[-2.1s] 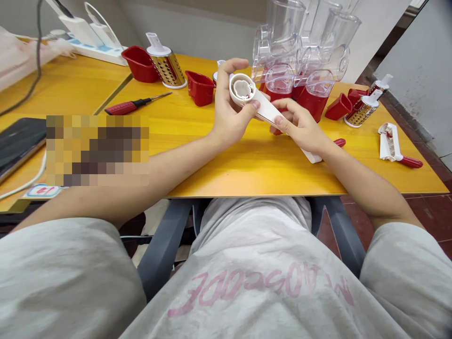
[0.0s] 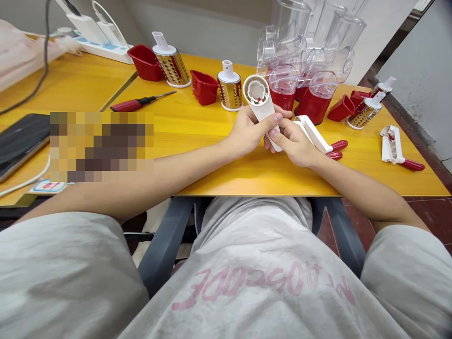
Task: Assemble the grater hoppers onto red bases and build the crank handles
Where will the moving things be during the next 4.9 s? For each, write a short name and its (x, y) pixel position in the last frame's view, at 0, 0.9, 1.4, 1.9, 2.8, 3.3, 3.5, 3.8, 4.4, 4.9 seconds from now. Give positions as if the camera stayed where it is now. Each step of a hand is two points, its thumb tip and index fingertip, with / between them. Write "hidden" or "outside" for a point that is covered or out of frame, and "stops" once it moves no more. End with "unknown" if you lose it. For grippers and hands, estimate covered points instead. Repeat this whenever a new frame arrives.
white crank handle with red grip: (266, 113) (276, 111) (273, 109) (274, 102) (269, 108) (269, 110) (266, 105) (263, 107) (264, 104) (272, 102)
left hand: (291, 113)/(286, 119) (286, 121)/(280, 113) (291, 120)/(271, 115) (285, 112)/(273, 107) (288, 112)/(284, 115) (291, 114)/(285, 118) (281, 106)/(286, 115) unknown
right hand: (270, 126)/(269, 136) (288, 94)/(270, 125) (263, 127)/(274, 125) (267, 119)/(284, 121) (268, 130)/(264, 124) (266, 131)/(264, 127) (270, 131)/(263, 128) (257, 133)/(258, 128) (273, 119)/(267, 129) (269, 114)/(273, 109)

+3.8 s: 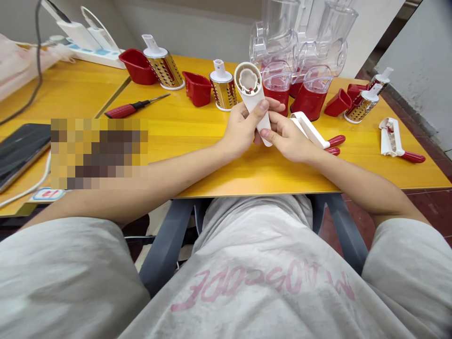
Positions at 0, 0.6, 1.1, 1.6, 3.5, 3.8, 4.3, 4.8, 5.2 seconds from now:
white crank handle with red grip: (257, 105) (257, 102) (265, 100) (353, 93) (311, 125) stops
white crank handle with red grip: (396, 139) (396, 139) (396, 139) (396, 139) (430, 93) (322, 102) (266, 102) (271, 115) (269, 112)
white plastic crank cover: (386, 141) (386, 141) (386, 141) (386, 141) (386, 141) (386, 141) (386, 141) (377, 138) (360, 128)
right hand: (251, 132)/(253, 127) (265, 116)/(261, 127) (261, 112)/(267, 107) (344, 116)/(358, 90) (428, 100)/(417, 92) (321, 104)/(324, 87) (360, 100)/(366, 98) (372, 144)/(375, 127) (356, 131)/(344, 112)

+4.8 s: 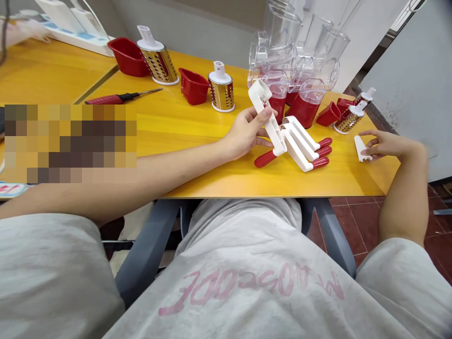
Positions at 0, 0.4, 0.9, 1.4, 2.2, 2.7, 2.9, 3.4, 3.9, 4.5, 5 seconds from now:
white crank handle with red grip: (270, 121) (269, 118) (240, 96) (238, 96) (256, 110) (258, 114) stops
white plastic crank cover: (362, 149) (348, 139) (281, 167) (276, 151) (265, 115) (264, 118) stops
left hand: (273, 101)/(272, 117) (269, 94)/(272, 113) (221, 76)/(244, 92) (223, 83)/(239, 91) (255, 120)/(255, 95) (253, 118)/(257, 100) (252, 119)/(257, 101) (254, 114)/(264, 104) (253, 117)/(264, 110) (251, 125)/(260, 105) (259, 121)/(267, 108)
right hand: (357, 154)/(360, 139) (345, 141)/(334, 124) (288, 152)/(267, 137) unknown

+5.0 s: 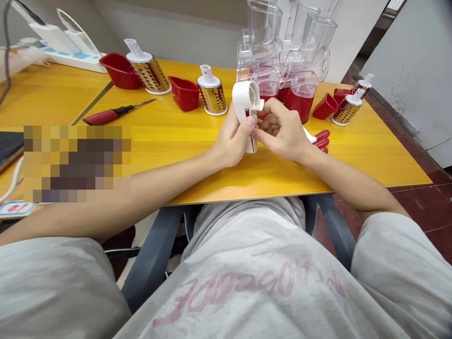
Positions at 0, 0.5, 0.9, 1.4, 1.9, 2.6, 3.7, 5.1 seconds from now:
white crank handle with red grip: (245, 115) (247, 118) (249, 122) (250, 124) (247, 117) (249, 119) (255, 119) (258, 117)
white plastic crank cover: (254, 119) (255, 118) (251, 136) (250, 138) (252, 125) (254, 124) (258, 123) (262, 121)
right hand: (243, 133)/(257, 121) (237, 131)/(252, 128) (249, 124)/(257, 91) (257, 128)/(250, 98) (255, 114)/(257, 99) (257, 112)/(257, 111) (259, 120)/(252, 102) (263, 114)/(261, 104)

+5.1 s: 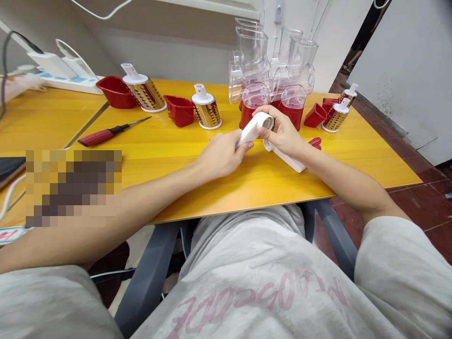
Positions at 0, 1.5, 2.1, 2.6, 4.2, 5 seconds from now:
white crank handle with red grip: (251, 130) (261, 119) (261, 119) (260, 122) (266, 106) (244, 123)
white plastic crank cover: (255, 133) (263, 125) (263, 127) (262, 128) (270, 111) (251, 126)
left hand: (252, 143)/(242, 149) (269, 142)/(250, 149) (266, 152)/(249, 155) (265, 148)/(248, 156) unknown
right hand: (255, 128)/(253, 117) (254, 113)/(256, 116) (259, 111)/(257, 113) (250, 111)/(256, 115) (261, 94)/(253, 115) (240, 118)/(244, 134)

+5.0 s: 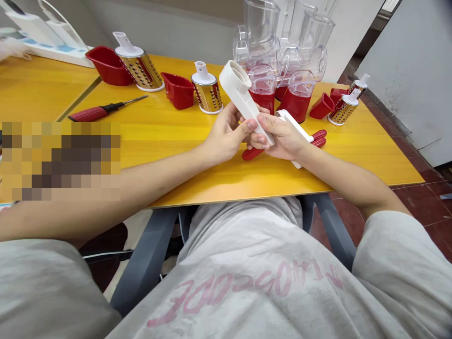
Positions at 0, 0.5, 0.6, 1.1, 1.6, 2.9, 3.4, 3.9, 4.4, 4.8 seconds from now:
white crank handle with red grip: (248, 106) (246, 106) (247, 100) (247, 105) (239, 102) (249, 98) (249, 99) (242, 115) (242, 118) (241, 107)
white plastic crank cover: (256, 110) (253, 108) (253, 105) (253, 112) (246, 100) (254, 93) (255, 94) (249, 121) (247, 122) (245, 110)
left hand: (261, 121)/(260, 113) (261, 117)/(257, 111) (259, 115)/(258, 109) (253, 109)/(261, 116) (254, 113)/(242, 100) (245, 105)/(239, 95) (241, 107)/(240, 94) (243, 119)/(245, 94) (266, 140)/(265, 111) (258, 124)/(260, 101)
right hand: (243, 101)/(247, 119) (240, 99)/(249, 120) (247, 93)/(249, 117) (249, 96)/(233, 112) (258, 115)/(247, 106) (260, 102)/(260, 94) (260, 100)/(258, 93) (255, 129)/(241, 127) (242, 130)/(231, 126) (248, 109)/(238, 119)

